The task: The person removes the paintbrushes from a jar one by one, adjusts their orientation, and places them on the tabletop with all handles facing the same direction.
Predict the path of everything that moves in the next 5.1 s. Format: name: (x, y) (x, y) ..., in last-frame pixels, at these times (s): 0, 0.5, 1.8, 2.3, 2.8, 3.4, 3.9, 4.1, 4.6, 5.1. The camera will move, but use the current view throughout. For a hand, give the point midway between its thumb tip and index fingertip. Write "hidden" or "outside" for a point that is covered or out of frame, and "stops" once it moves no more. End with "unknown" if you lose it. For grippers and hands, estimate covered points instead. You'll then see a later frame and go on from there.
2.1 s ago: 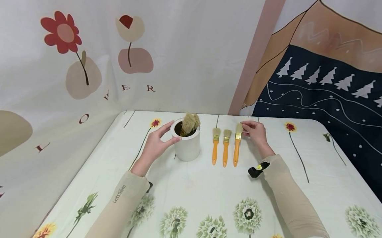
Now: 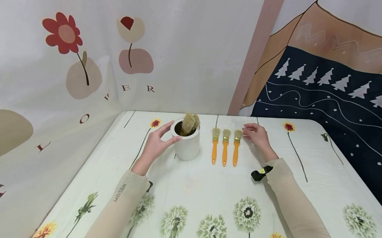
right hand: (239, 128) (236, 127) (220, 128) (210, 125) (198, 124) (190, 121) (190, 122) (190, 122) (190, 121) (196, 107)

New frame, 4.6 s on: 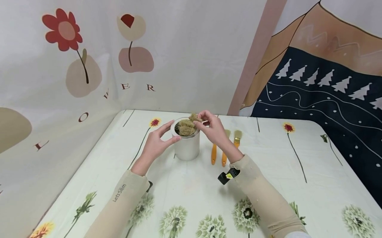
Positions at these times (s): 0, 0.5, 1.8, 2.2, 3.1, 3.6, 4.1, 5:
wide orange-handled paintbrush: (194, 120) (198, 116) (220, 107) (227, 107) (236, 112) (239, 118) (243, 126) (248, 138)
right hand: (191, 121) (197, 107) (231, 92) (240, 91) (247, 97) (248, 101) (251, 105) (251, 117)

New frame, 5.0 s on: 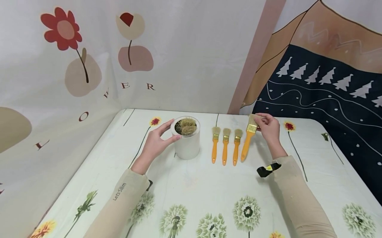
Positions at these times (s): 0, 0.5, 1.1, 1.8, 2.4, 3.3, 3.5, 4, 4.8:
wide orange-handled paintbrush: (248, 137) (251, 141) (251, 142) (250, 145) stops
right hand: (252, 115) (250, 119) (249, 122) (248, 126) (249, 124) (226, 112) (218, 112) (193, 117) (189, 117)

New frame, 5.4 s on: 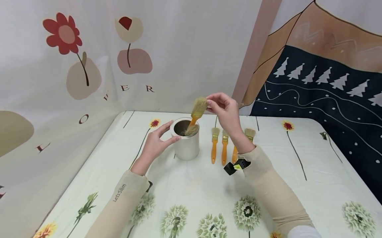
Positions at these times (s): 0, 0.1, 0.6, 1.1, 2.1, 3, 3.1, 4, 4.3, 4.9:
wide orange-handled paintbrush: (196, 114) (198, 113) (207, 105) (221, 102) (250, 126) (259, 144) stops
right hand: (202, 100) (204, 98) (219, 87) (235, 82) (259, 104) (264, 125) (264, 127) (261, 123) (252, 119) (226, 116)

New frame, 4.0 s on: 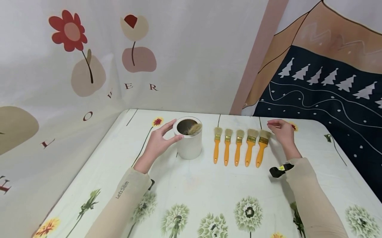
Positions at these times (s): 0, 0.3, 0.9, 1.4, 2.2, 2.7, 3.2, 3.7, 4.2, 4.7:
wide orange-handled paintbrush: (195, 129) (195, 129) (195, 129) (195, 129) (194, 131) (193, 124) (200, 116) (225, 110) (260, 121) (274, 144)
right hand: (265, 124) (256, 119) (230, 115) (203, 121) (192, 129) (195, 117) (209, 103) (240, 92) (270, 103) (278, 125)

